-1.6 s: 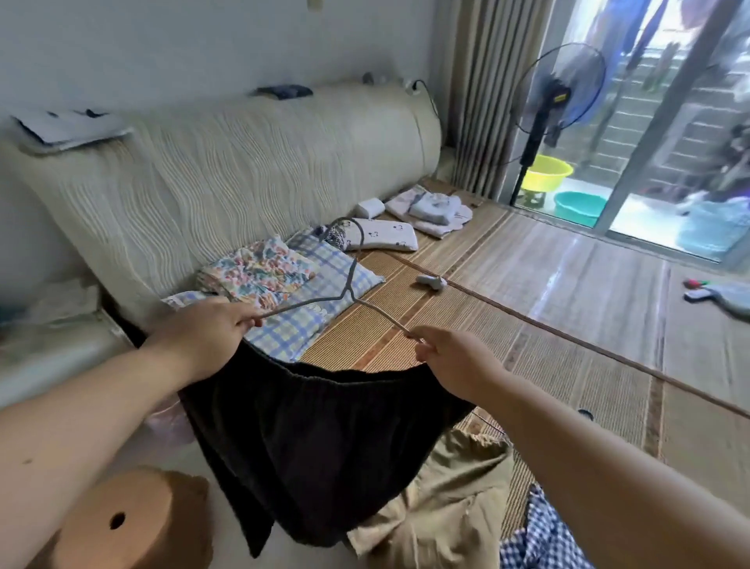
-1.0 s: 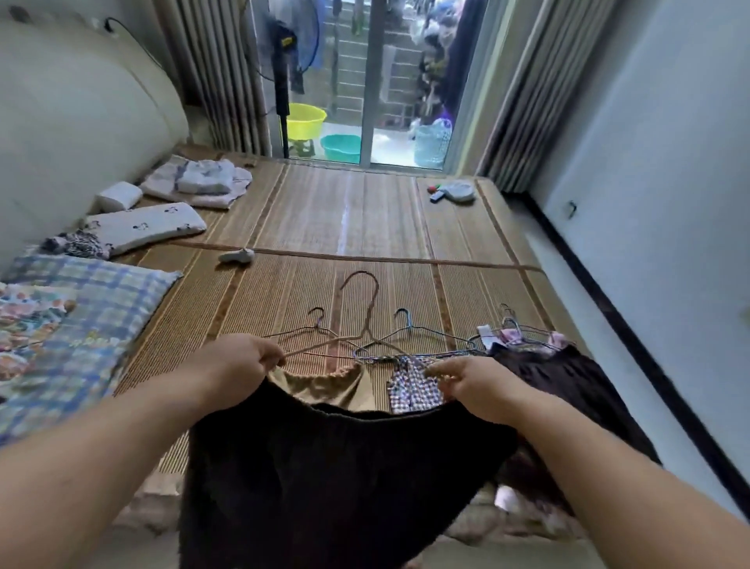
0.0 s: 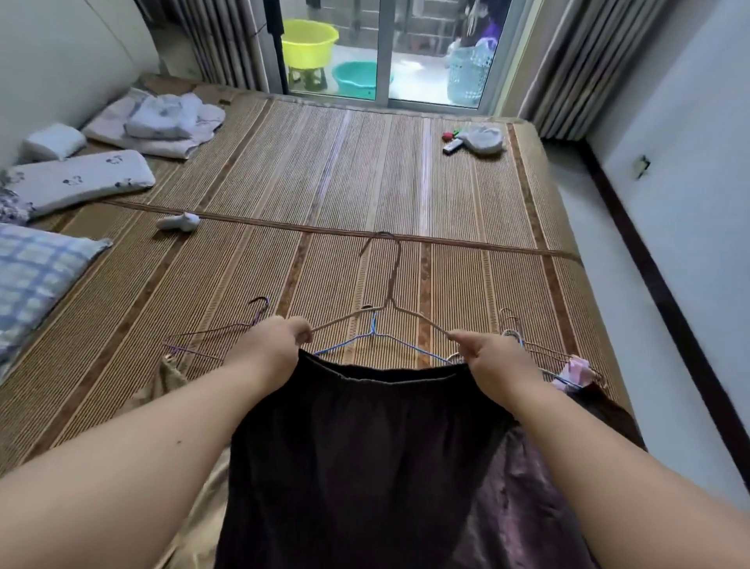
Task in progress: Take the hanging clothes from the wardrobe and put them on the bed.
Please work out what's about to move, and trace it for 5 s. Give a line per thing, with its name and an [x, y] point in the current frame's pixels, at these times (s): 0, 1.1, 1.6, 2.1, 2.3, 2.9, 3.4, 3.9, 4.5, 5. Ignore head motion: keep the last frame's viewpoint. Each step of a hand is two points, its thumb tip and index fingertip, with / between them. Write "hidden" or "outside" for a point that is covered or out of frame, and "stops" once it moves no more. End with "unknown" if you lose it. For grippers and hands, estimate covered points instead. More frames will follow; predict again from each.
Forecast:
dark shorts on hanger: [369, 469] [358, 417] [330, 435] stops
left hand: [294, 330]/[312, 336] [338, 347]/[335, 323] [231, 320]/[231, 262] unknown
right hand: [469, 348]/[446, 329] [377, 345]/[380, 322] [230, 309]/[227, 258] unknown

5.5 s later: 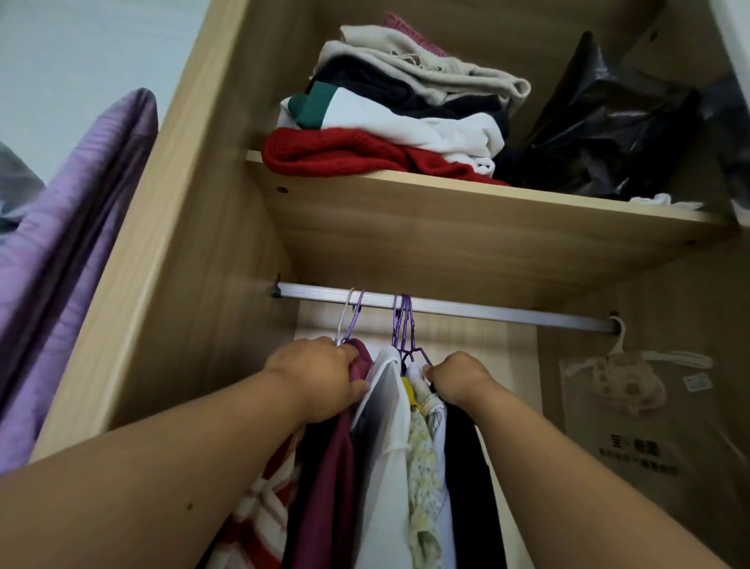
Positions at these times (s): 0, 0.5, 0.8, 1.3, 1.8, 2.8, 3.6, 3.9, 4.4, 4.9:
black T-shirt on hanger: [471, 499] [501, 475] [500, 474] outside hidden hidden hidden hidden hidden hidden
red and cream striped shirt on hanger: [258, 516] [308, 438] stops
magenta collared shirt on hanger: [326, 487] [346, 420] stops
left hand: [370, 380]/[353, 351] [426, 362]/[412, 324] [445, 378]/[433, 330] [553, 422]/[526, 345] unknown
right hand: [426, 360]/[435, 380] [454, 337]/[479, 352] [469, 330]/[483, 345] outside unknown

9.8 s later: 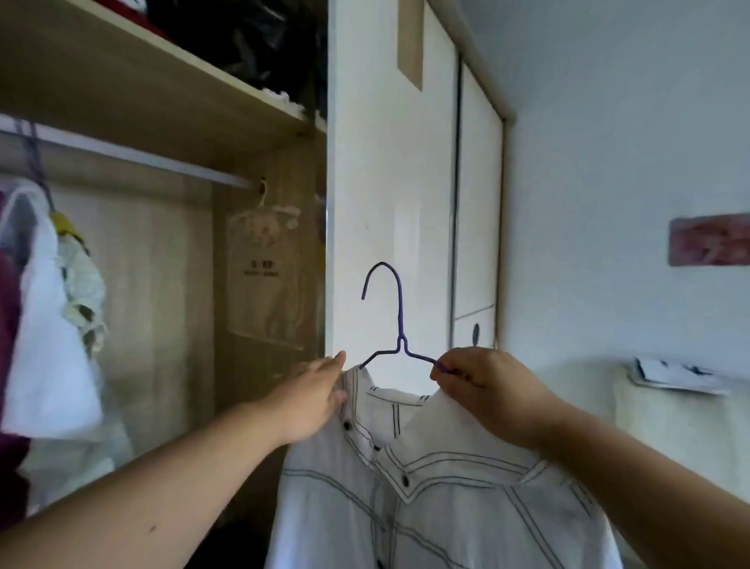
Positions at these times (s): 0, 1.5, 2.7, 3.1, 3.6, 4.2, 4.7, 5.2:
white buttoned shirt with dark stitching on hanger: [434, 504] outside hidden hidden hidden hidden hidden hidden
left hand: [345, 384]/[345, 344] outside unknown

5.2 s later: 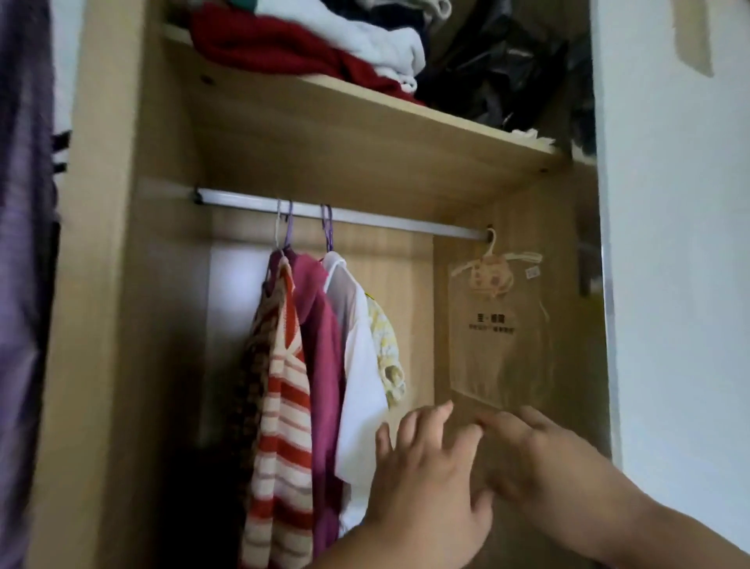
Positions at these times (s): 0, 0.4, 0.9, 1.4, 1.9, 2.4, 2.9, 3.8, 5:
red and cream striped shirt on hanger: [275, 434] [275, 434] [269, 372] [266, 337] [277, 325] [286, 342] outside hidden hidden
left hand: [494, 508]/[481, 448] [390, 429]/[378, 362] [235, 207]/[234, 156] [242, 129]/[231, 89] [252, 132]/[243, 97] [252, 142]/[238, 108] [404, 315]/[403, 233] unknown
right hand: [473, 472]/[456, 402] [371, 360]/[359, 304] [271, 283]/[285, 280] [267, 272]/[274, 265] [282, 243]/[293, 242] [335, 231]/[337, 240] [711, 382]/[692, 397] unknown

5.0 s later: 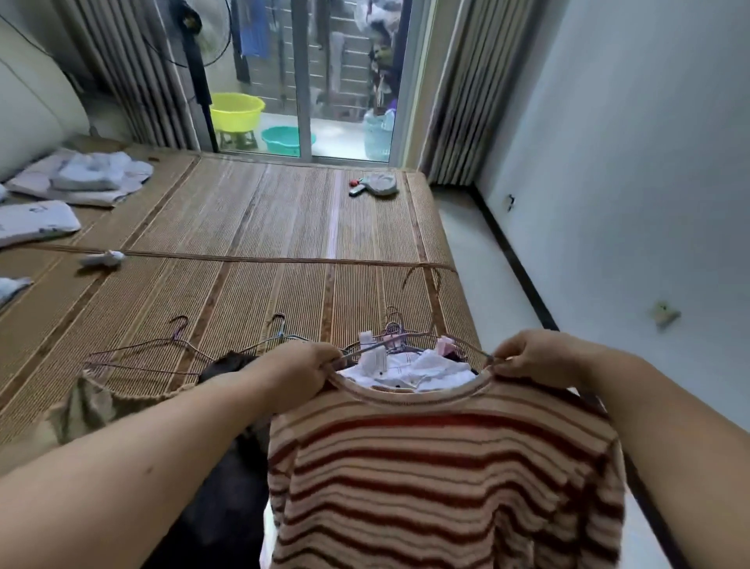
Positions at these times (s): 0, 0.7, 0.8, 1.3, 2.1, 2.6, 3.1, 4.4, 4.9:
red and cream striped shirt on hanger: [434, 481] [424, 393] [420, 401] [405, 408] [316, 391] hidden hidden hidden hidden
left hand: [328, 366]/[342, 371] [370, 346]/[376, 342] [368, 355]/[372, 350] [375, 371]/[368, 356] [197, 373]/[166, 333] unknown
right hand: [488, 370]/[483, 376] [449, 337]/[442, 340] [443, 345]/[437, 347] [416, 360]/[415, 345] [182, 349]/[142, 323] unknown

